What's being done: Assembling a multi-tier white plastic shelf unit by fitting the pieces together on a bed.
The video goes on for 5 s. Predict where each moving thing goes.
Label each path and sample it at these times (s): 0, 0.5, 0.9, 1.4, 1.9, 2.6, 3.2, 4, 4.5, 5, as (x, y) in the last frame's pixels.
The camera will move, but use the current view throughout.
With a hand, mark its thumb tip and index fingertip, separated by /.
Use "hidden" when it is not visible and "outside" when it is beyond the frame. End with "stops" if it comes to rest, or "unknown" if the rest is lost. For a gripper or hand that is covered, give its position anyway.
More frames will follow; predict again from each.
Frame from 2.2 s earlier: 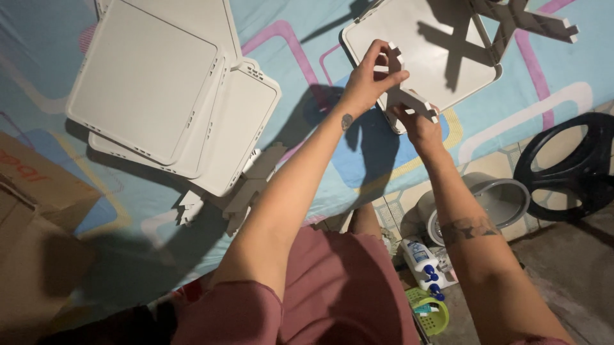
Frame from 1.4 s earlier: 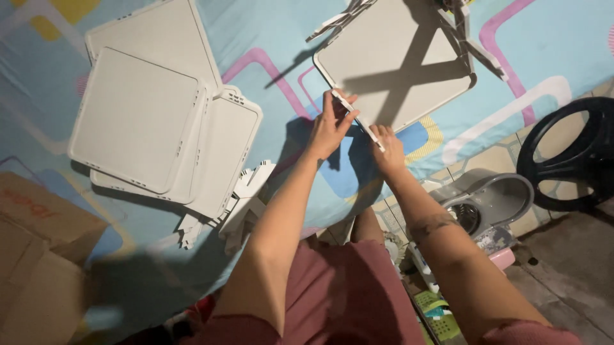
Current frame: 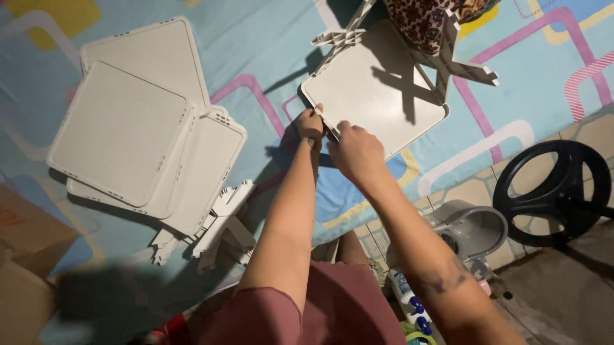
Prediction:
white X-shaped plastic support: (329, 130) (340, 135) (347, 128) (350, 125) (351, 126) (337, 129) (337, 129) (334, 127) (334, 132) (337, 136)
left hand: (320, 103)/(323, 113) (326, 111)/(319, 121) (334, 113)/(331, 120) (337, 114)/(333, 120) (337, 119)/(326, 115) (332, 119)/(331, 114) (329, 116)/(326, 114) stops
right hand: (331, 144)/(343, 133) (344, 140)/(351, 145) (334, 137)/(353, 152) (345, 131)/(358, 132) (348, 130)/(356, 130) (346, 131)/(351, 134) (352, 143)/(355, 140) (348, 147)/(351, 139) (350, 147)/(354, 143) (353, 150)/(357, 144)

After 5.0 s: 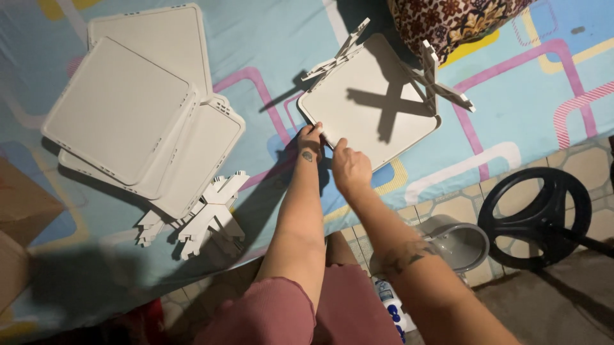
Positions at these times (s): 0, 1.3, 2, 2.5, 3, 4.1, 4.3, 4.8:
white X-shaped plastic support: (327, 142) (332, 144) (354, 147) stops
white square plastic shelf tray: (119, 111) (119, 111) (126, 118) (142, 109) (127, 53) (364, 31) (385, 56) (389, 79)
left hand: (320, 122)/(319, 125) (320, 117)/(325, 120) (175, 134)/(154, 122) (179, 142)/(163, 129) (115, 76)/(101, 67) (264, 36)/(272, 45) (297, 54)/(308, 59) (326, 60)/(331, 75)
right hand: (341, 157)/(345, 152) (334, 158)/(344, 152) (233, 104)/(241, 103) (201, 80)/(210, 71) (206, 46)/(211, 28) (425, 92)/(429, 78) (445, 106)/(443, 94) (454, 117)/(455, 106)

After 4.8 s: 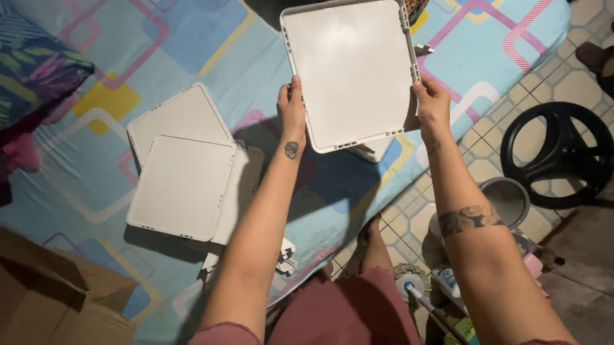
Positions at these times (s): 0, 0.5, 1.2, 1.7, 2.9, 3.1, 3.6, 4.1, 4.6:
white square plastic shelf tray: (351, 75) (334, 85) (386, 74) (372, 69) (364, 76) (374, 73) (379, 69) (382, 36) (397, 55)
left hand: (297, 77)/(307, 88) (284, 110)/(292, 114) (342, 118)/(344, 131) (293, 97)/(285, 87) (307, 99)/(305, 101) (317, 100)/(314, 104) (297, 82)/(291, 78) (303, 18)/(308, 27) (308, 52)/(314, 57)
right hand: (416, 82)/(414, 76) (405, 95)/(408, 89) (453, 87)/(449, 90) (441, 68)/(435, 64) (482, 71)/(444, 76) (414, 89)/(414, 80) (415, 83)/(417, 73) (458, 4)/(446, 8) (439, 77)/(430, 70)

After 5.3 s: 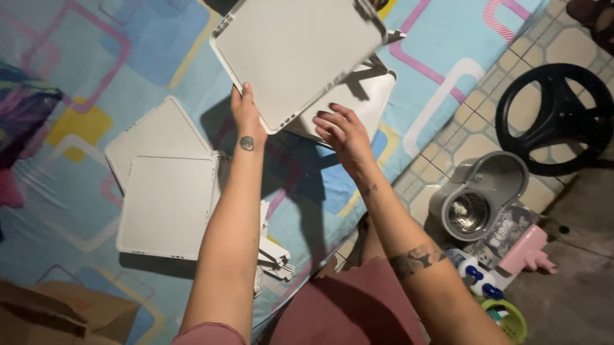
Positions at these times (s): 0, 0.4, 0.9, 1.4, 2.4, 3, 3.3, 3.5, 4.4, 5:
white square plastic shelf tray: (297, 48) (324, 71) (344, 78) (343, 80) (339, 89) (333, 73) (337, 69) (337, 75) (351, 72) (330, 92)
left hand: (248, 84)/(248, 72) (264, 82)/(258, 68) (282, 67)/(271, 51) (269, 84)/(270, 70) (261, 91)/(255, 77) (252, 86)/(240, 86) (268, 79)/(260, 70) (272, 67)/(266, 55) (284, 79)/(286, 71) (266, 81)/(266, 70)
right hand: (336, 115)/(332, 104) (425, 96)/(400, 88) (386, 124)/(389, 113) (385, 127)/(389, 116) (381, 133)/(385, 123) (374, 126)/(380, 114) (379, 130)/(374, 116) (439, 122)/(391, 110) (359, 132)/(356, 129) (381, 129)/(372, 125)

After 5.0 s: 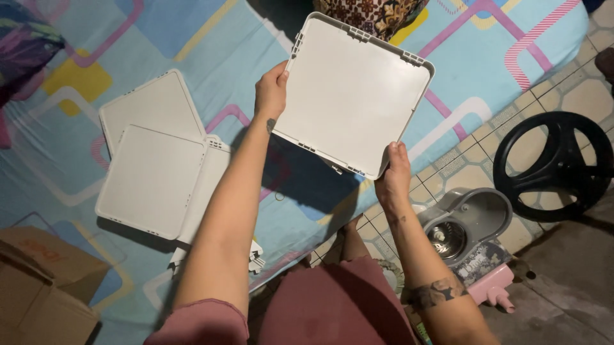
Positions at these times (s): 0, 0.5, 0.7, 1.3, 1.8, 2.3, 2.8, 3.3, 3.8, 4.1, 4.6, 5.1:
white square plastic shelf tray: (350, 96) (356, 99) (354, 102) (340, 95) (321, 96) (315, 102) (314, 103) (316, 113) (317, 113) (316, 110) (318, 110) (321, 112)
left hand: (287, 71)/(289, 59) (285, 78)/(289, 61) (286, 77)/(292, 64) (289, 51)/(293, 39) (284, 53)/(282, 42) (277, 53)/(279, 42) (286, 66)/(281, 50) (260, 68)/(255, 46) (255, 82)/(265, 81) (254, 85)/(263, 93) (260, 100)/(259, 103) (263, 102)/(264, 105)
right hand: (394, 143)/(385, 137) (386, 153)/(380, 145) (383, 156)/(377, 150) (374, 152)/(368, 145) (378, 105)/(386, 90) (306, 28)/(305, 13) (304, 28)/(310, 24) (307, 30)/(317, 32) (305, 30)/(314, 34) (300, 22)/(309, 27) (304, 25)/(310, 28) (303, 29)/(313, 30)

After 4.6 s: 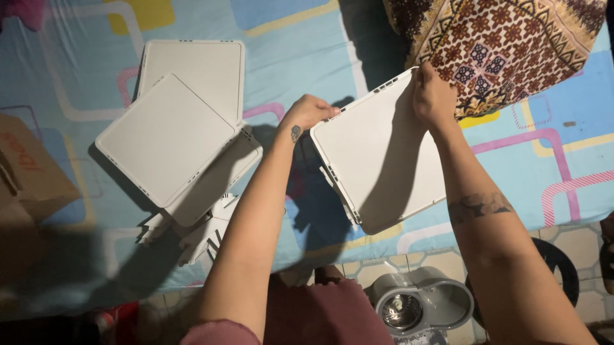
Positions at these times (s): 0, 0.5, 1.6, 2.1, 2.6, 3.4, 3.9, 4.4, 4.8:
white X-shaped plastic support: (339, 196) (339, 196) (339, 196) (339, 196) (339, 196) (339, 196) (339, 196) (339, 196) (322, 180)
white square plastic shelf tray: (386, 150) (388, 155) (395, 156) (396, 157) (398, 159) (401, 163) (402, 163) (393, 159) (385, 140)
left hand: (337, 113)/(332, 115) (341, 118)/(338, 120) (344, 122)/(344, 120) (343, 124)/(343, 120) (346, 125)/(346, 121) (348, 127)/(344, 131) (346, 126)/(347, 123) (345, 121)/(346, 124) (347, 99)/(350, 97)
right hand: (419, 73)/(420, 78) (417, 76)/(421, 80) (420, 78)/(424, 79) (420, 80)/(426, 82) (404, 93)/(431, 84) (402, 97)/(429, 77) (402, 96)/(429, 72) (407, 99)/(431, 90) (439, 98)/(454, 85)

